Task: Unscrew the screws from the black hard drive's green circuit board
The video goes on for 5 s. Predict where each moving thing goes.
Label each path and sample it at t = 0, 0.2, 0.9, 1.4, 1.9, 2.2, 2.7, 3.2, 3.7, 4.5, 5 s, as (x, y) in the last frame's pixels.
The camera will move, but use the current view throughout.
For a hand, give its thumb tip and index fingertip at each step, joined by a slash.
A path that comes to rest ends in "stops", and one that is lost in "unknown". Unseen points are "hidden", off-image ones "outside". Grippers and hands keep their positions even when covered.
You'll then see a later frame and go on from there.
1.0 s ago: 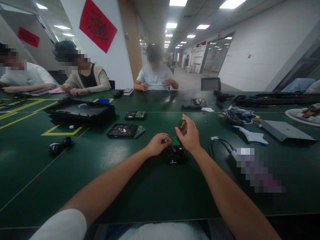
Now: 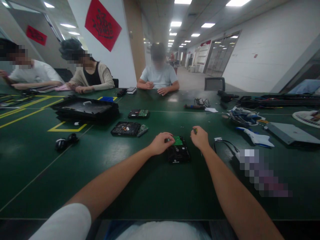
yellow and black screwdriver: (198, 139) (196, 152) stops
left hand: (173, 142)/(174, 142) (173, 142)/(174, 142) (175, 145)/(175, 142) (174, 145)/(174, 142) (174, 145)/(175, 142) (174, 145)/(174, 142) (174, 145)/(174, 142) (174, 145)/(175, 142) (174, 145)/(174, 142) (174, 145)/(174, 135) (171, 133)/(169, 135)
right hand: (193, 130)/(192, 127) (195, 132)/(190, 127) (185, 129)/(183, 124) (185, 130)/(183, 125) (185, 130)/(183, 126) (186, 130)/(184, 126) (186, 130)/(184, 126) (186, 131)/(185, 130) (186, 135)/(186, 136) (183, 134)/(183, 136) (181, 135)/(181, 137)

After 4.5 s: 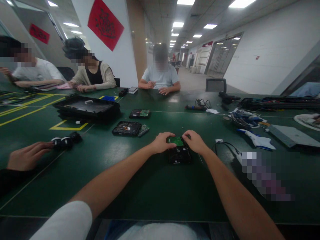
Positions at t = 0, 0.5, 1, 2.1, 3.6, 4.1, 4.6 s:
left hand: (175, 145)/(175, 135) (173, 134)/(170, 135) (175, 133)/(173, 136) (175, 145)/(177, 138) (174, 133)/(173, 129) stops

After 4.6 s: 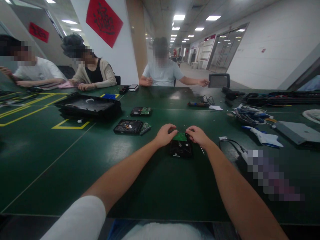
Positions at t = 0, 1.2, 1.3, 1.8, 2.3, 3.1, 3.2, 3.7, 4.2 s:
yellow and black screwdriver: (202, 149) (202, 149) (202, 149) (202, 149) (201, 140) (199, 125) (199, 125) (197, 120) (190, 123)
left hand: (176, 131)/(177, 128) (178, 138)/(180, 135) stops

